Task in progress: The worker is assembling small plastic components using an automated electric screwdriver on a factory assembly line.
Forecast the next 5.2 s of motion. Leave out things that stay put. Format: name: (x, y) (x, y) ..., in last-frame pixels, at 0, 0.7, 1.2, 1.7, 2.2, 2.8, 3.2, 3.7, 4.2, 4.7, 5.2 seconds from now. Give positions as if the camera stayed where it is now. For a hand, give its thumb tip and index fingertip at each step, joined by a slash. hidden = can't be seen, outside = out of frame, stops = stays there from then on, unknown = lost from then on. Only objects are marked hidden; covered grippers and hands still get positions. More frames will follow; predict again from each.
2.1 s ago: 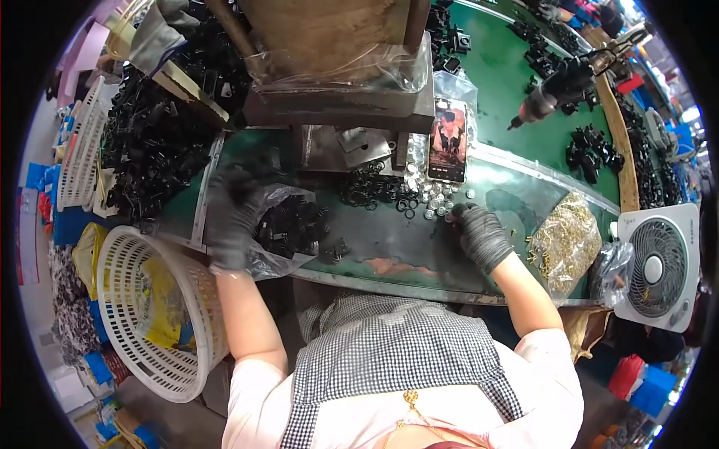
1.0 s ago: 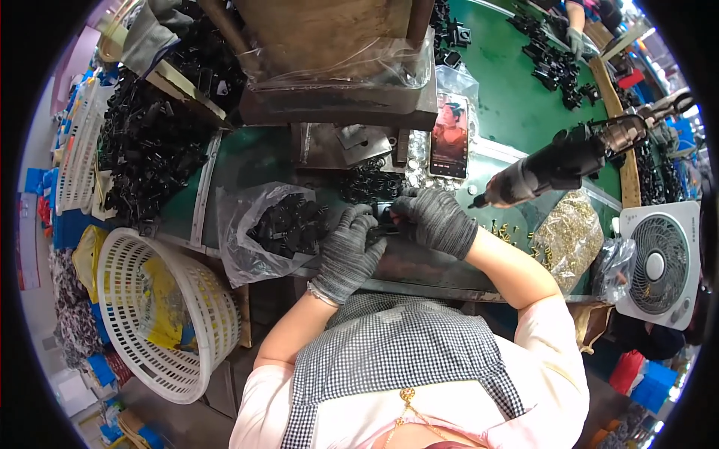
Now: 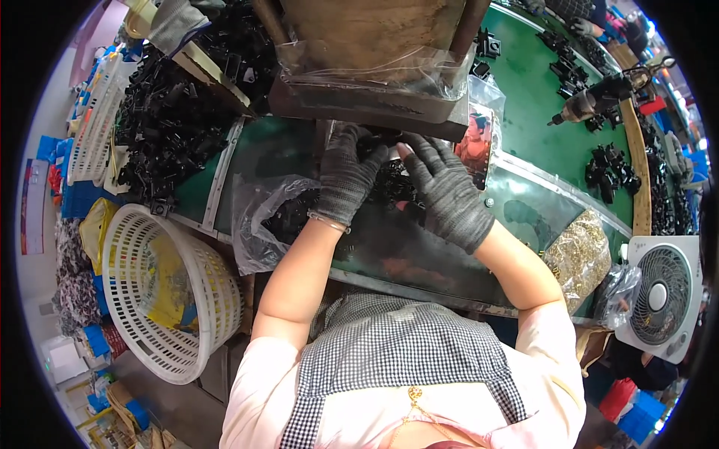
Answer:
black electric screwdriver: (595, 99) (595, 99) (595, 99) (595, 99) (595, 99) (568, 164) (546, 190) (527, 190) (535, 195) (532, 188) (550, 210)
black plastic housing: (379, 144) (409, 167) (441, 242) (441, 242) (452, 246) (455, 250) (457, 252) (457, 254) (458, 256) (460, 255) hidden
left hand: (383, 149)/(370, 135) (407, 175)/(404, 163) (372, 245)/(363, 222) (425, 236)/(424, 217) (448, 249)/(451, 237) (451, 251)/(451, 240) (449, 252)/(454, 237) (451, 255)/(460, 238) (454, 254)/(460, 242) (456, 253)/(462, 238) (336, 174)/(323, 146)
right hand: (409, 201)/(402, 144) (497, 252)/(491, 238) (499, 246)/(496, 237) (483, 239)/(481, 231) (454, 243)/(450, 235) (535, 180)/(554, 142) (503, 219)/(503, 186) (474, 213)/(487, 187) (483, 218)/(493, 189) (486, 216)/(493, 188) (475, 250)/(480, 224)

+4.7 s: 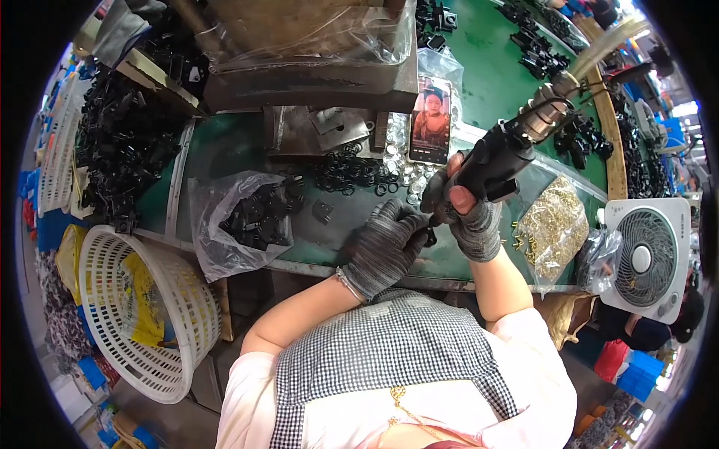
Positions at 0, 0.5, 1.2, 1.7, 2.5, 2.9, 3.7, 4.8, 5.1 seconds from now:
black electric screwdriver: (494, 159) (509, 184) (558, 59) stops
black plastic housing: hidden hidden (207, 159) (355, 232) (358, 217) (329, 190) (329, 127) (402, 228) (400, 227)
left hand: (421, 235)/(425, 219) (286, 169)/(269, 142) (214, 162)/(203, 139) (348, 257)/(351, 233) (355, 239)/(346, 219) (344, 207)/(331, 187) (330, 128)/(312, 119) (384, 224)/(383, 200) (392, 234)/(400, 217)
right hand: (447, 194)/(452, 163) (442, 230)/(444, 202) (435, 198)/(432, 180) (427, 211)/(424, 201) (372, 219)/(368, 211) (361, 208)/(344, 175) (474, 196)/(476, 176) (436, 222)/(432, 212) (416, 230)/(411, 219)

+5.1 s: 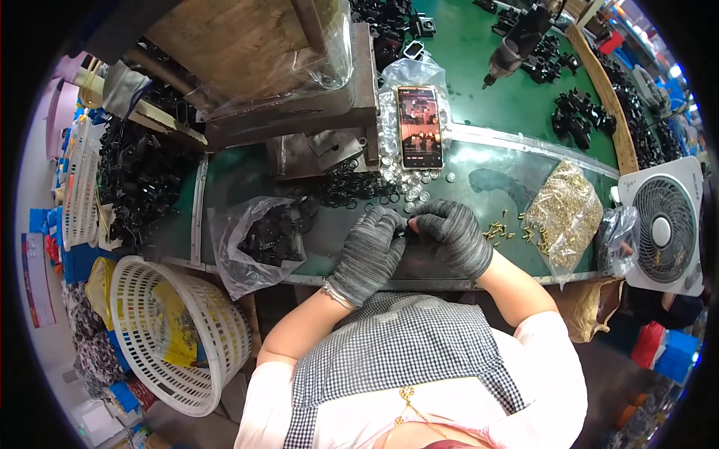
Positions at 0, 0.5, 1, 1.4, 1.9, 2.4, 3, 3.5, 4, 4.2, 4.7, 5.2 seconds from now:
black electric screwdriver: (522, 39) (522, 39) (528, 112) (499, 139) (487, 142) (454, 143) (383, 174) stops
black plastic housing: (404, 231) (403, 234) (434, 226) (437, 227) (438, 228) (428, 224) hidden hidden hidden hidden hidden hidden
left hand: (398, 240)/(403, 222) (399, 240)/(398, 228) (424, 228)/(428, 212) (429, 225)/(436, 209) (427, 228)/(437, 211) (432, 229)/(436, 203) (156, 228)/(140, 234) (187, 224)/(173, 219) (160, 224)/(152, 230) (177, 210)/(169, 216) (160, 237)/(156, 233) (350, 265)/(353, 250)
right hand: (421, 233)/(415, 223) (409, 228)/(409, 226) (474, 166)/(492, 140) (437, 184)/(453, 147) (439, 186)/(454, 161) (471, 171)/(459, 148) (497, 174)/(498, 147) (447, 216)/(443, 200) (449, 220)/(443, 205) (450, 220)/(445, 205) (436, 213)/(431, 203) (426, 208)/(428, 196)

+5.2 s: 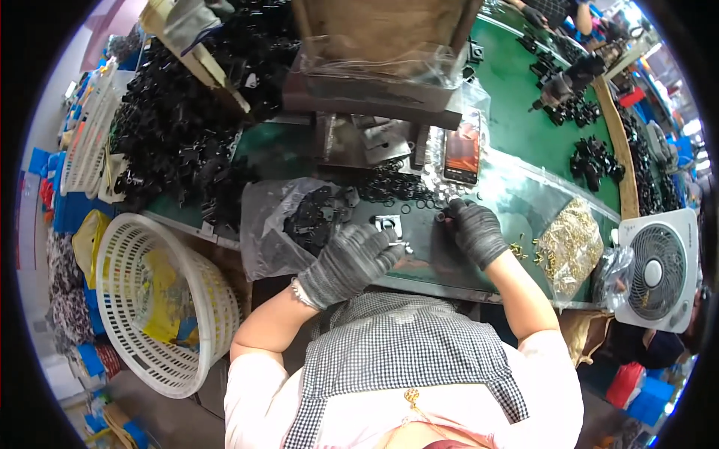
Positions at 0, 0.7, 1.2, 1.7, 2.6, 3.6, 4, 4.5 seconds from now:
black plastic housing: (389, 232) (370, 236) (392, 227) (398, 224) (382, 156) (370, 148) (362, 146) (385, 179)
left hand: (384, 260)/(392, 245) (371, 259)/(367, 239) (392, 246)/(388, 225) (392, 242)/(388, 224) (384, 157)/(371, 145) (378, 147)/(360, 135) (375, 140)/(354, 133) (435, 237)/(445, 222)
right hand: (452, 220)/(455, 210) (405, 214)/(401, 210) (409, 223)/(405, 213) (419, 232)/(414, 222) (448, 209)/(446, 164) (446, 208)/(437, 168) (480, 238)/(472, 215) (482, 253)/(474, 240)

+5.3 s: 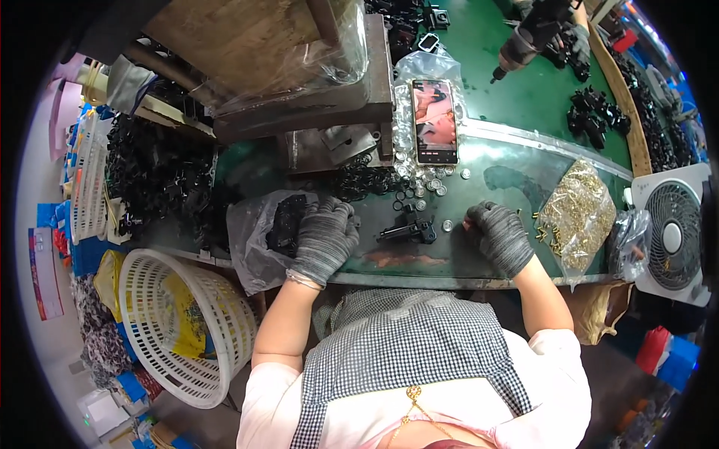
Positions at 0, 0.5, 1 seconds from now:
black plastic housing: (409, 230) (424, 233) (426, 234)
left hand: (349, 222)/(349, 207) (417, 227)/(419, 209) (419, 227)/(420, 211)
right hand: (472, 227)/(470, 220) (435, 239)/(429, 221) (473, 210)/(474, 189)

